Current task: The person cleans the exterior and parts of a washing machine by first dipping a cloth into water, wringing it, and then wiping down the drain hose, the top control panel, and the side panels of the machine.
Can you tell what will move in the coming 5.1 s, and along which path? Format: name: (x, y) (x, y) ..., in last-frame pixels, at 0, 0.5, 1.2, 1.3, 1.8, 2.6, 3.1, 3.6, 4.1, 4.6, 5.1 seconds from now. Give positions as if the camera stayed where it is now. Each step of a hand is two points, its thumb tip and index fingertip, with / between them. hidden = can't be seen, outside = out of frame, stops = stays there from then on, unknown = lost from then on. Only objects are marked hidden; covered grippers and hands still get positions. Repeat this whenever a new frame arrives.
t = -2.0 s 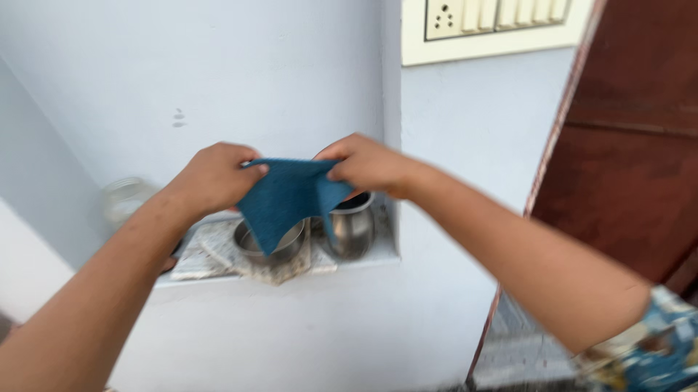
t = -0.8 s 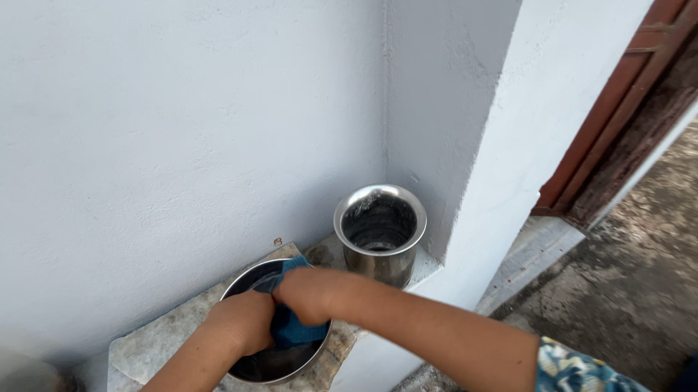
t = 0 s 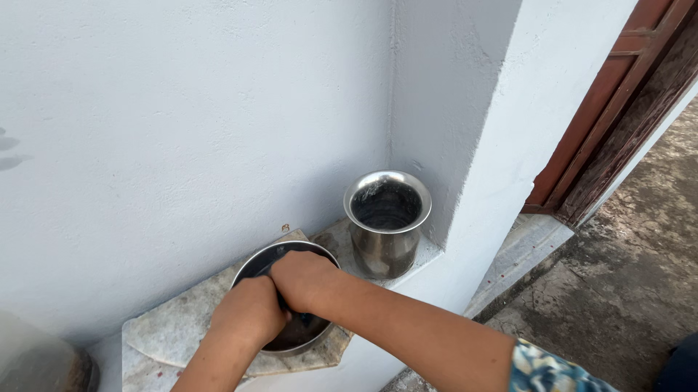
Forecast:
blue ribbed cloth: (297, 316) (289, 287) (263, 305) (261, 317) hidden hidden (263, 264) (277, 284) (246, 240) (300, 162) (675, 135)
left hand: (284, 318)/(270, 311) (312, 296)/(268, 275) (305, 291)/(296, 284) (309, 301)/(296, 291) (273, 278)/(275, 276) (280, 289)/(267, 284) (258, 267)/(251, 261) (271, 263)/(269, 247) (262, 258)/(229, 207) (282, 127)/(279, 178) outside
right hand: (292, 300)/(291, 295) (283, 276)/(287, 266) (287, 280)/(256, 253) (288, 278)/(269, 258) (291, 277)/(290, 271) (260, 271)/(237, 255) (276, 268)/(278, 267) (292, 284)/(291, 277) (260, 238)/(269, 246) (330, 110)/(312, 120) outside

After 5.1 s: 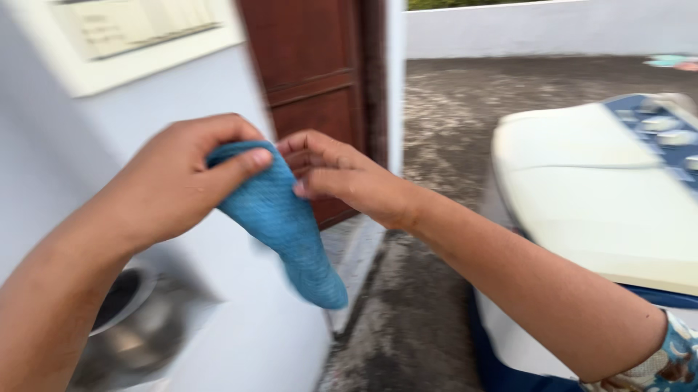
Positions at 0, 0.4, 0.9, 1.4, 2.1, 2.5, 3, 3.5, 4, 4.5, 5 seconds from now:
blue ribbed cloth: (279, 218) (553, 219) outside outside outside outside outside outside (687, 181) outside outside
left hand: (272, 156)/(266, 166) (569, 143)/(569, 135) outside outside outside outside outside outside outside outside outside
right hand: (291, 178)/(274, 160) (600, 164)/(564, 175) outside outside outside outside outside outside/(695, 167) outside/(695, 179) outside outside

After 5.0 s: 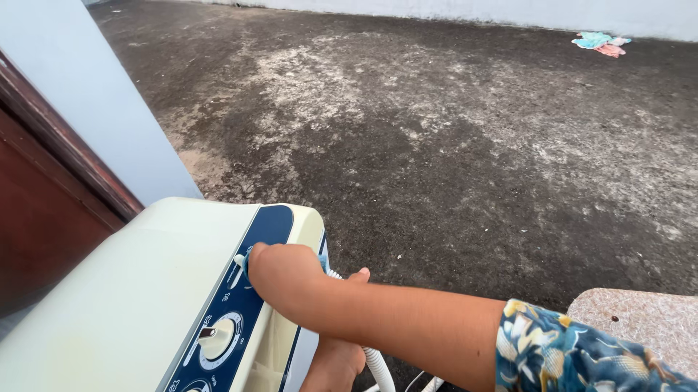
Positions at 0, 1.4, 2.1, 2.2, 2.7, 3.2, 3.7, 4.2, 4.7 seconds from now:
blue ribbed cloth: (323, 262) (284, 280) (290, 273) (289, 269) (301, 289) (279, 283) (301, 301) (303, 283) (284, 264)
white corrugated hose with cream tip: (373, 357) (371, 370) (379, 377) (377, 386) (403, 374) outside outside outside outside
left hand: (360, 273)/(358, 281) (360, 296)/(357, 322) (364, 301)/(357, 326) (366, 309)/(361, 329) (375, 291)/(375, 313) (380, 312)/(388, 317) (386, 339)/(381, 366) (385, 328)/(379, 353) (361, 330)/(363, 325)
right hand: (279, 283)/(279, 266) (255, 262)/(269, 277) (269, 248)/(273, 262) (267, 250)/(271, 265) (274, 278)/(291, 284) (295, 306)/(300, 295) (276, 282)/(288, 297) (283, 265)/(286, 283) (290, 286)/(300, 282)

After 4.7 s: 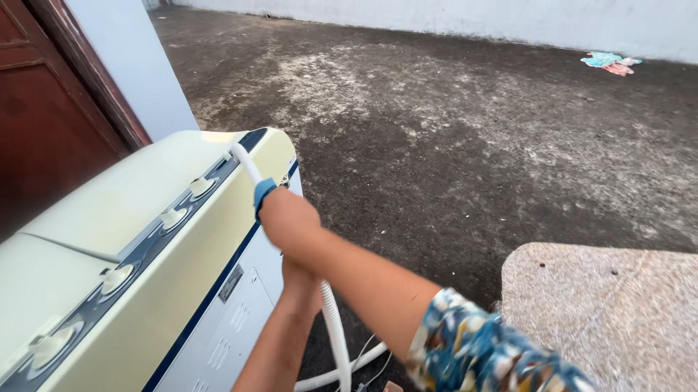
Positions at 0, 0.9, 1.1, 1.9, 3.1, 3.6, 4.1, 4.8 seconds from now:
blue ribbed cloth: (263, 196) (274, 203) (276, 199) (285, 198) (296, 216) (317, 213) (280, 230) (278, 208)
white corrugated hose with cream tip: (330, 310) (311, 306) (314, 310) (299, 316) (348, 350) (348, 291) (329, 368) (297, 382)
left hand: (316, 237)/(319, 235) (313, 235)/(297, 247) (313, 241)/(299, 258) (310, 241)/(298, 255) (358, 266)/(346, 286) (378, 302)/(359, 334) (348, 284)/(341, 298) (333, 276)/(321, 298)
right hand: (266, 212)/(275, 213) (259, 186)/(269, 203) (265, 173)/(270, 192) (274, 172)/(277, 193) (281, 201)/(294, 207) (308, 185)/(310, 205) (269, 227)/(282, 221) (262, 193)/(273, 203)

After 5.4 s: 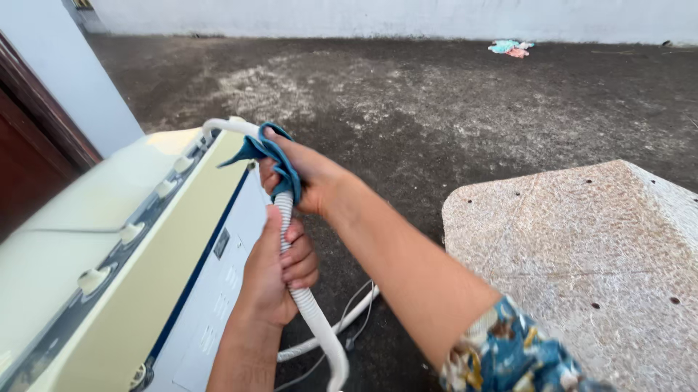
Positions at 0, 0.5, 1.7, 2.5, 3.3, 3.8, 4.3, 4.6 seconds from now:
blue ribbed cloth: (273, 158) (258, 186) (270, 181) (267, 174) (293, 151) (265, 159) (268, 167) (282, 158)
white corrugated hose with cream tip: (285, 218) (281, 351) (260, 125) (300, 250) (302, 218) (294, 217) (290, 235) (301, 244)
left hand: (268, 209)/(289, 240) (313, 221)/(308, 238) (326, 229)/(318, 245) (287, 218)/(309, 246) (295, 222)/(323, 238) (301, 208)/(299, 215) (281, 212)/(301, 231) (285, 215)/(315, 235)
right hand: (266, 128)/(261, 153) (238, 183)/(260, 183) (260, 183)/(280, 185) (255, 155)/(264, 184) (286, 117)/(281, 140) (248, 137)/(249, 152) (256, 139)/(255, 167) (280, 132)/(274, 153)

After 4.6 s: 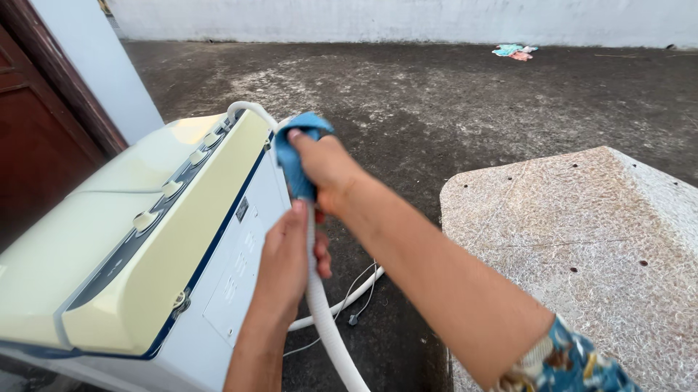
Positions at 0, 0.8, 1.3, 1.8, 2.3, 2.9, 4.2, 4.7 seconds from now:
blue ribbed cloth: (294, 155) (292, 136) (289, 157) (302, 152) (298, 143) (282, 149) (253, 151) (277, 127)
white corrugated hose with cream tip: (311, 234) (304, 199) (310, 231) (315, 217) (314, 210) (290, 201) (292, 139) (275, 187)
left hand: (296, 206)/(324, 226) (301, 213)/(328, 231) (294, 203)/(322, 224) (305, 192)/(327, 223) (301, 185)/(325, 217) (290, 201)/(313, 227) (265, 198)/(291, 217) (273, 216)/(290, 221)
right hand: (293, 130)/(287, 150) (288, 109)/(281, 132) (289, 133)/(284, 159) (299, 126)/(296, 152) (299, 122)/(293, 146) (281, 124)/(275, 145) (247, 123)/(243, 136) (270, 94)/(268, 118)

